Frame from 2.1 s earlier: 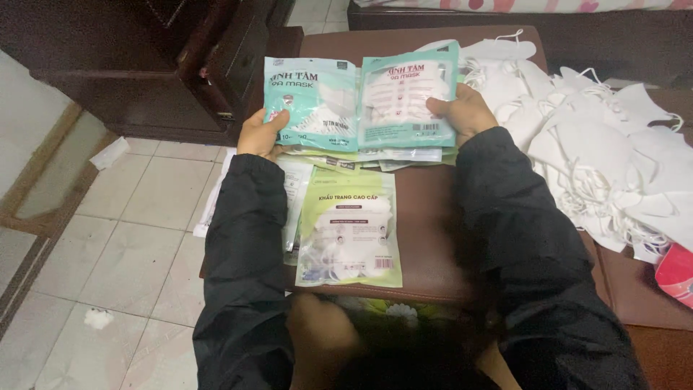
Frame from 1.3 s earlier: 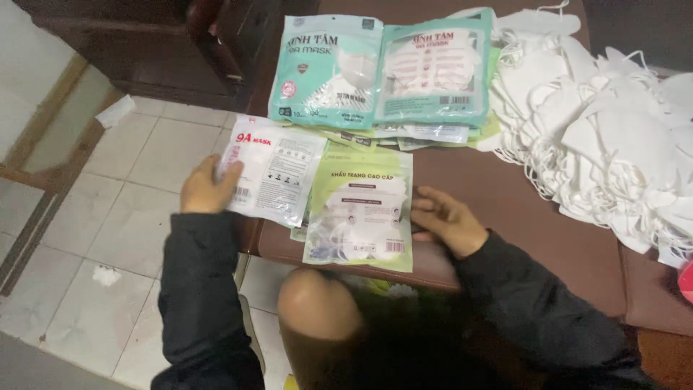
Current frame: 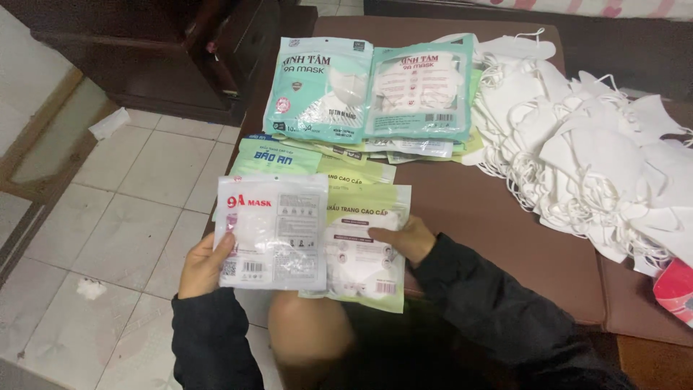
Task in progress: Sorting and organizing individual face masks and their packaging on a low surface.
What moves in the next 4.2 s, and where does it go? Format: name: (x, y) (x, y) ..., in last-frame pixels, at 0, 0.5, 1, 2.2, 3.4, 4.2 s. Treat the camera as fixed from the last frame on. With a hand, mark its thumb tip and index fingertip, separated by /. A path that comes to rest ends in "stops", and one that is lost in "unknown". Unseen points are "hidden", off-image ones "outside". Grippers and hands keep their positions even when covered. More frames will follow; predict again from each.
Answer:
white 9A mask packet: (271, 232) (276, 92) (326, 65) (262, 81) stops
lime green Khau Trang Cao Cap packet: (363, 245) (444, 94) (426, 75) stops
mint green Bao An mask packet: (277, 160) (277, 160) (277, 160) (275, 185) (297, 249) (306, 211)
yellow-green Canh Dieu Vang mask packet: (355, 171) (355, 171) (355, 171) (355, 171) (358, 234) (411, 187)
left hand: (230, 236)/(234, 228) (229, 108)/(230, 94) (284, 72)/(289, 69) (252, 171)/(225, 162) (283, 246)/(260, 226) (253, 192)/(248, 169)
right hand: (363, 233)/(371, 220) (470, 76)/(480, 58) (442, 52)/(456, 39) (377, 219)/(393, 195) (351, 241)/(353, 238) (423, 209)/(425, 203)

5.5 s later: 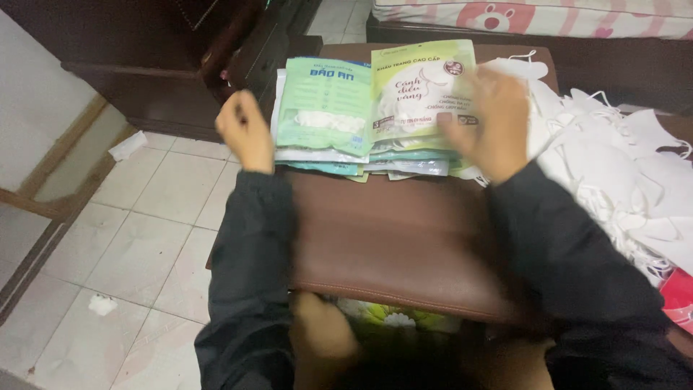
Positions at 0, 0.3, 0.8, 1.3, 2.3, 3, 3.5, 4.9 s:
yellow-green Canh Dieu Vang mask packet: (422, 91) (422, 91) (422, 91) (440, 77) (398, 93) stops
left hand: (247, 99)/(245, 97) (250, 133)/(250, 146) (267, 92)/(276, 103) (250, 114)/(254, 122) (265, 135)/(269, 138) (397, 224)/(397, 208) (483, 272)/(492, 259) (480, 204)/(473, 191)
right hand: (442, 120)/(456, 84) (354, 188)/(326, 167) (357, 135)/(331, 99) (375, 102)/(381, 66) (382, 134)/(385, 128) (427, 221)/(434, 206) (545, 212)/(548, 206) (573, 188)/(589, 174)

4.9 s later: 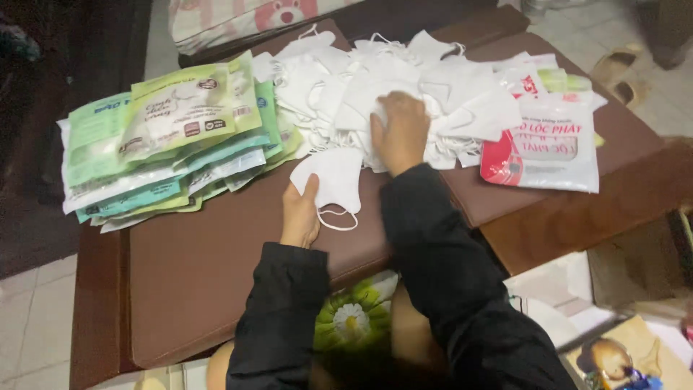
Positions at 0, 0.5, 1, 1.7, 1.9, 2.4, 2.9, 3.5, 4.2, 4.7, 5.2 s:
stack of white face masks: (330, 180) (340, 183) (318, 188) (301, 183) (301, 190) (297, 186) (308, 174) (306, 195) (327, 207) (328, 211) (316, 204)
white face mask: (374, 103) (369, 116) (326, 152) (330, 153) (336, 155) (338, 151) (322, 152) hidden hidden hidden hidden
white face mask: hidden hidden hidden hidden hidden (385, 92) (385, 92) (385, 92) (385, 92) (372, 101) (315, 187)
left hand: (316, 175)/(309, 167) (320, 180)/(321, 166) (298, 163)/(307, 161) (267, 177)/(272, 177) (274, 175)/(277, 173) (277, 179)/(281, 172) (285, 180)/(285, 164) (305, 189)/(280, 165) (303, 196)/(303, 177) (309, 197)/(316, 190) (297, 181)/(299, 179)
right hand: (371, 123)/(376, 107) (378, 119)/(380, 113) (331, 165)/(330, 159) (334, 164)/(350, 138) (339, 157)/(359, 129) (365, 134)/(371, 141) (353, 136)/(347, 135) (320, 169)/(323, 155) (380, 110)/(406, 83) (390, 112)/(393, 109) (315, 204)/(322, 193)

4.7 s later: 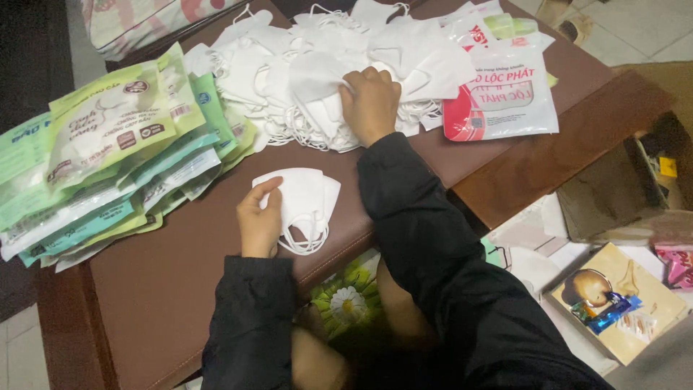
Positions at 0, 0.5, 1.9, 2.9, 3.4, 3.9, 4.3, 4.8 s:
stack of white face masks: (298, 202) (284, 197) (290, 199) (293, 191) (293, 187) (292, 188) (288, 193) (293, 183)
white face mask: (323, 78) (279, 179) hidden hidden hidden hidden hidden hidden
white face mask: hidden hidden (327, 94) (300, 123) (293, 173) hidden hidden hidden
white face mask: hidden hidden hidden hidden (323, 89) (318, 96) (276, 163) (283, 163)
left hand: (275, 190)/(281, 181) (258, 177)/(260, 174) (265, 179)/(260, 179) (260, 170)/(271, 171) (265, 175)/(267, 171) (263, 183)/(239, 164) (240, 169)/(262, 166) (254, 174)/(262, 172)
right hand: (342, 86)/(345, 82) (281, 196)/(287, 183) (293, 163)/(285, 154) (318, 138)/(310, 122) (322, 128)/(319, 107) (340, 112)/(335, 97) (300, 166)/(289, 156) (336, 119)/(333, 99)

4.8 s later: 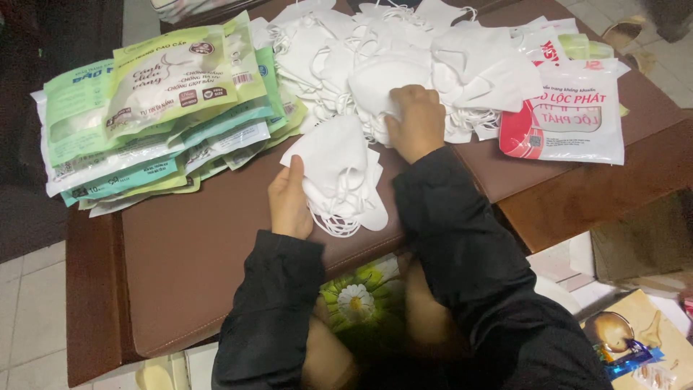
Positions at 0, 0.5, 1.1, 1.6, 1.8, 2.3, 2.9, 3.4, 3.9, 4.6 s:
stack of white face masks: (336, 173) (336, 173) (337, 188) (337, 175) (336, 175) (329, 168) (339, 190) (337, 178) (334, 173) (326, 177)
white face mask: (384, 87) (377, 91) (338, 138) (337, 154) (336, 154) (326, 149) hidden hidden hidden hidden
white face mask: hidden hidden hidden (376, 130) (373, 130) (371, 121) (350, 159) (342, 163) (334, 156) (326, 151)
left hand: (300, 158)/(307, 157) (314, 165)/(302, 154) (297, 149)/(313, 157) (307, 158)/(310, 158) (306, 157)/(309, 155) (295, 153)/(300, 151) (303, 159)/(301, 158) (304, 152)/(311, 149) (291, 156)/(297, 153) (277, 153)/(289, 149)
right hand: (390, 116)/(391, 95) (393, 105)/(392, 101) (346, 157)/(343, 155) (378, 124)/(394, 97) (376, 130)/(393, 103) (386, 114)/(389, 110) (358, 129)/(359, 122) (349, 136)/(349, 130) (362, 146)/(368, 137) (366, 128)/(363, 123)

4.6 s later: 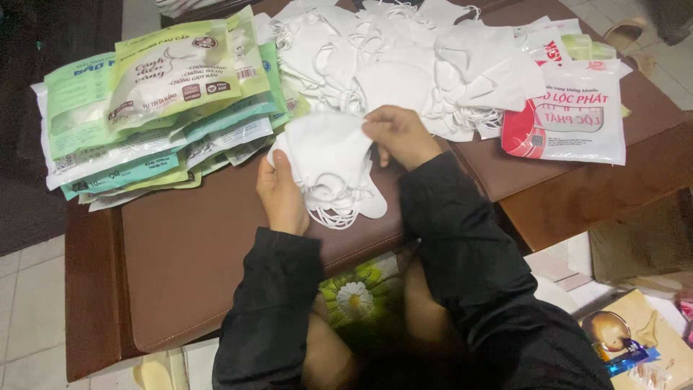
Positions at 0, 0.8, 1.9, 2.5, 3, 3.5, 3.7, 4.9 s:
stack of white face masks: (327, 175) (332, 175) (334, 174) (323, 172) (326, 171) (326, 173) (328, 174) (284, 159)
white face mask: (395, 87) (391, 94) (333, 157) hidden hidden hidden hidden hidden
white face mask: hidden hidden (395, 81) (364, 108) (326, 155) hidden hidden hidden
white face mask: hidden hidden hidden hidden (404, 71) (390, 92) (344, 103) hidden
left hand: (278, 151)/(290, 147) (302, 166)/(310, 154) (299, 153)/(308, 149) (285, 163)/(284, 145) (301, 164)/(280, 141) (302, 161)/(301, 151) (293, 147)/(303, 149) (254, 157)/(252, 148)
right hand: (368, 127)/(365, 122) (394, 93)/(423, 56) (336, 139)/(341, 129) (389, 93)/(396, 64) (374, 106)/(377, 88) (404, 84)/(403, 83) (351, 123)/(352, 122) (309, 188)/(316, 132)

